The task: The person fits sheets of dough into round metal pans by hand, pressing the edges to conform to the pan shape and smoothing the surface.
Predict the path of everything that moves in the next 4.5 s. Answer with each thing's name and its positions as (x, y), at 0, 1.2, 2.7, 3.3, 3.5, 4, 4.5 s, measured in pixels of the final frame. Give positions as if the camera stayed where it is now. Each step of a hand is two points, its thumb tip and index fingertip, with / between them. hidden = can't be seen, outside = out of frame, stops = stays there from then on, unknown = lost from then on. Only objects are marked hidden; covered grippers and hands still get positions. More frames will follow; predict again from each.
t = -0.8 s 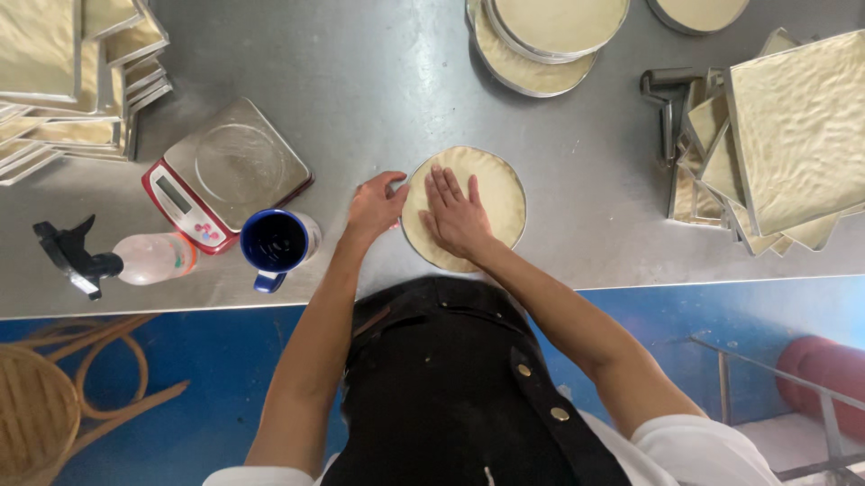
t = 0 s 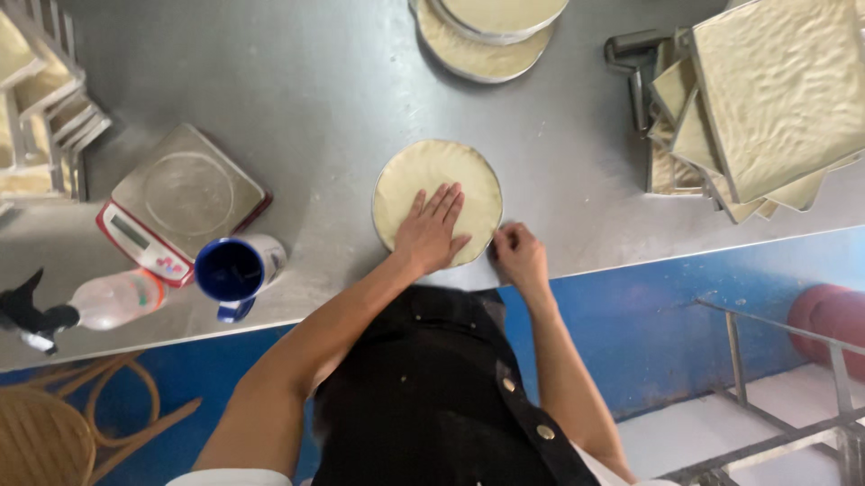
round metal pan with dough: (437, 203) (679, 1) outside stops
stack of round dough-lined pans: (489, 20) (489, 20) (489, 20) (489, 20) (517, 8) outside outside
left hand: (471, 236)/(459, 193) (413, 177)/(389, 148) (424, 171)/(401, 140) (429, 176)/(408, 142) (430, 171)/(408, 140) (418, 152)/(391, 123) (403, 140)/(377, 106)
right hand: (497, 231)/(502, 234) (676, 104)/(649, 119) (603, 154)/(641, 119) (457, 82)/(462, 38) (407, 44)/(430, 5) outside (473, 82)/(472, 48)

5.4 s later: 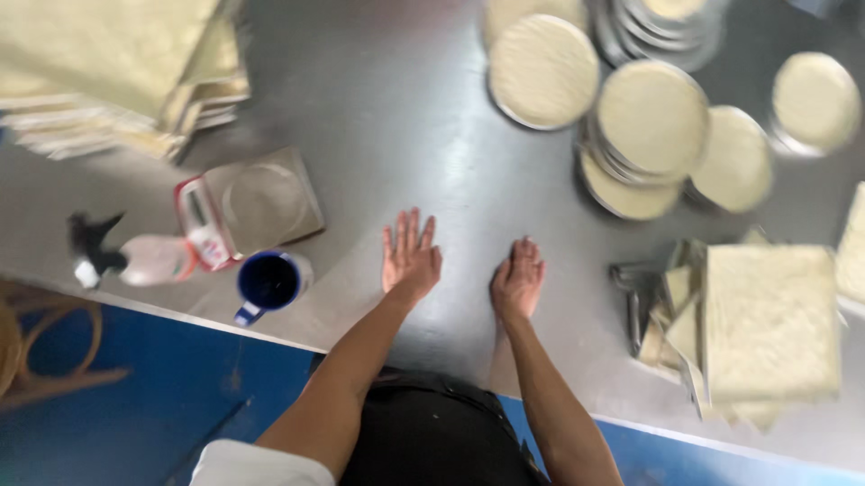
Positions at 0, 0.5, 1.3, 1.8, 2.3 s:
left hand: (437, 249)/(429, 218) (459, 229)/(453, 198) (459, 222)/(450, 195) (432, 276)/(434, 244) (416, 283)/(419, 251)
right hand: (505, 261)/(517, 241) (518, 268)/(526, 251) (514, 276)/(514, 258) (507, 255)/(512, 237) (507, 258)/(515, 241)

